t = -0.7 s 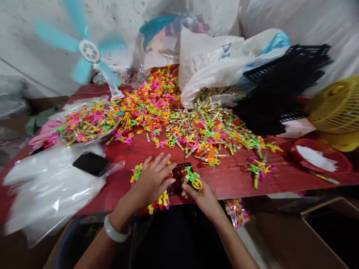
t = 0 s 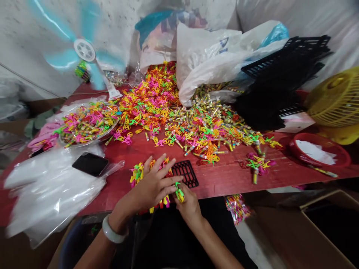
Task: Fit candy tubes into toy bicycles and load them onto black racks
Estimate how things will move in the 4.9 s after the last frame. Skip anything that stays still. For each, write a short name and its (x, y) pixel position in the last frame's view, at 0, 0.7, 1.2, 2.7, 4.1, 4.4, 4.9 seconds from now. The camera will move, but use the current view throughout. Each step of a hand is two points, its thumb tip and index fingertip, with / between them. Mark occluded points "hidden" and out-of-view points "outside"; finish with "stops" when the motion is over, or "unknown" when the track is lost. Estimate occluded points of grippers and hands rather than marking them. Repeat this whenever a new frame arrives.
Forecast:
green toy bicycle with yellow wheels: (179, 193) (170, 195) hidden hidden hidden hidden hidden
yellow toy bicycle with purple wheels: (259, 164) (259, 164) (259, 164) (240, 157) (185, 193) (179, 192) (176, 194)
left hand: (173, 185)/(181, 177) (174, 188)/(172, 183) (174, 187)/(173, 184) (176, 169)/(176, 160) (171, 184)/(173, 187) (170, 183)/(174, 184) (182, 192)/(178, 184)
right hand: (175, 193)/(170, 189) (173, 189)/(167, 191) (226, 173)/(229, 174) (244, 155)/(233, 152) (180, 196)/(180, 191) (179, 196)/(176, 190) (179, 194)/(170, 190)

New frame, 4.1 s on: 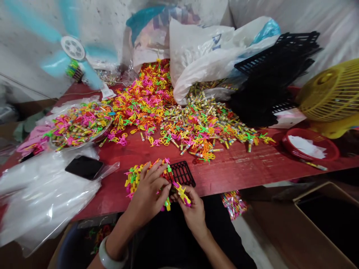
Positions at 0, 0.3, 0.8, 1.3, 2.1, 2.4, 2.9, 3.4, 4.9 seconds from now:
black rack loaded with toy bicycles: (164, 181) (163, 181) (164, 181) (163, 181) (161, 181) (162, 182) (162, 181) (158, 184) (158, 187)
yellow toy bicycle with purple wheels: (182, 193) (175, 192) (172, 194) hidden hidden hidden hidden hidden hidden
pink toy bicycle with red wheels: hidden hidden hidden hidden hidden hidden (202, 155) (178, 161) (177, 165)
left hand: (167, 184)/(169, 187) (166, 184)/(170, 185) (178, 192)/(174, 184) (175, 184)/(174, 183) (174, 184)/(173, 183) (174, 184)/(173, 182) (172, 184)/(175, 176) (172, 165)/(171, 154) (170, 153)/(174, 156)
right hand: (177, 196)/(177, 191) (176, 195)/(172, 190) (176, 194)/(166, 190) (208, 157)/(204, 155) (195, 154)/(185, 150) (211, 155)/(205, 154) (197, 158)/(198, 160) (174, 167)/(171, 162) (175, 165)/(171, 167)

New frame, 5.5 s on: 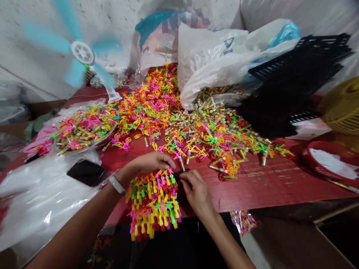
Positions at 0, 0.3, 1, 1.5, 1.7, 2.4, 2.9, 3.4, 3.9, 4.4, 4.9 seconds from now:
green toy bicycle with red wheels: hidden hidden (174, 183) (176, 178) (179, 177) (181, 176) (181, 172) (189, 166) (191, 170) (185, 173) (173, 182)
left hand: (169, 170)/(175, 171) (173, 167)/(177, 170) (173, 168)/(172, 176) (169, 166)/(174, 168) (169, 167)/(175, 167) (168, 167)/(174, 168) (171, 168)/(174, 171) (179, 160)/(184, 160) (181, 161)/(185, 162) (176, 165)/(180, 164) (167, 168)/(169, 170)
right hand: (184, 180)/(178, 176) (184, 167)/(182, 167) (174, 180)/(170, 182) (175, 178)/(171, 177) (175, 178)/(171, 179) (172, 176)/(172, 179) (172, 176)/(171, 177) (179, 173)/(179, 174) (179, 179)/(178, 179) (176, 177)/(177, 178) (178, 187)/(166, 181)

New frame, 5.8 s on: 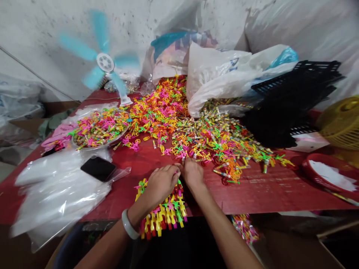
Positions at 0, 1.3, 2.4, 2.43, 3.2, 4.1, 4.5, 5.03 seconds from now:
black rack loaded with toy bicycles: (164, 202) (167, 203) (169, 203) (169, 203) (172, 203) (171, 198) (171, 198) (168, 194)
yellow toy bicycle with red wheels: hidden hidden (198, 162) (199, 163) (195, 202) (189, 204) (188, 204) hidden
left hand: (178, 174)/(178, 174) (187, 173)/(186, 166) (189, 161)/(190, 162) (190, 162)/(192, 162) (183, 183)/(189, 187) (192, 198)/(189, 191) (188, 194)/(188, 190) (186, 199)/(190, 186)
right hand: (181, 164)/(185, 164) (186, 182)/(180, 180) (192, 171)/(197, 174) (192, 172)/(197, 175) (187, 203)/(184, 197) (190, 201)/(182, 200) (191, 194)/(184, 192) (224, 170)/(215, 163)

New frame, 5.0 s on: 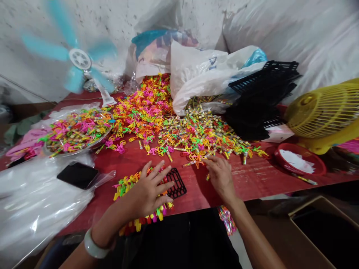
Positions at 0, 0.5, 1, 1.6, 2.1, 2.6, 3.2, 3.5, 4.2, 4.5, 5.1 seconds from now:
orange toy bicycle: (196, 159) (190, 173) (190, 175) (172, 185) (116, 255) hidden hidden hidden hidden hidden hidden
candy tube: hidden hidden (194, 179) (180, 189) (184, 186) (186, 183) (207, 173) (207, 173) hidden hidden hidden
green toy bicycle with yellow wheels: hidden hidden hidden hidden hidden hidden (165, 149) (179, 158) (177, 200) (176, 199) (173, 201)
left hand: (170, 198)/(174, 184) (175, 202)/(175, 185) (174, 200)/(175, 182) (172, 184)/(166, 193) outside/(132, 267) unknown
right hand: (207, 165)/(199, 159) (193, 183)/(190, 184) (194, 182)/(196, 184) (181, 196)/(176, 189) unknown

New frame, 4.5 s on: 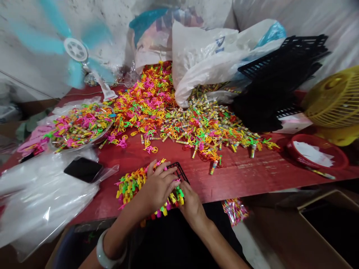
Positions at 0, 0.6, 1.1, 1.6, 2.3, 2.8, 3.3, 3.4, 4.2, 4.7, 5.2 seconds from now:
black rack loaded with toy bicycles: (154, 190) (153, 187) (155, 193) (153, 199) (153, 197) stops
green toy bicycle with yellow wheels: (179, 194) (176, 195) (177, 211) (175, 213) (175, 211) (174, 212) (175, 212) (174, 213) (175, 211) (175, 210) (175, 208)
orange toy bicycle with red wheels: hidden hidden (217, 165) (194, 172) (174, 179) (172, 182) hidden hidden hidden hidden hidden
yellow toy bicycle with lime wheels: hidden hidden hidden hidden hidden hidden hidden (204, 177) (189, 182) (182, 170) (179, 174)
pink toy bicycle with yellow wheel: hidden hidden hidden hidden hidden hidden hidden (197, 173) (207, 180) stops
left hand: (177, 182)/(179, 181) (177, 180)/(180, 179) (180, 194)/(182, 192) (181, 168)/(183, 168) (178, 175)/(177, 166) (177, 170)/(174, 172) (182, 185)/(180, 167) (181, 186)/(180, 170) (178, 175)/(184, 166) (176, 170)/(179, 161) (183, 179)/(182, 163)
right hand: (181, 197)/(171, 188) (177, 194)/(169, 186) (213, 168)/(218, 165) (185, 179)/(186, 179) (177, 181)/(170, 179) (211, 153)/(208, 147) unknown

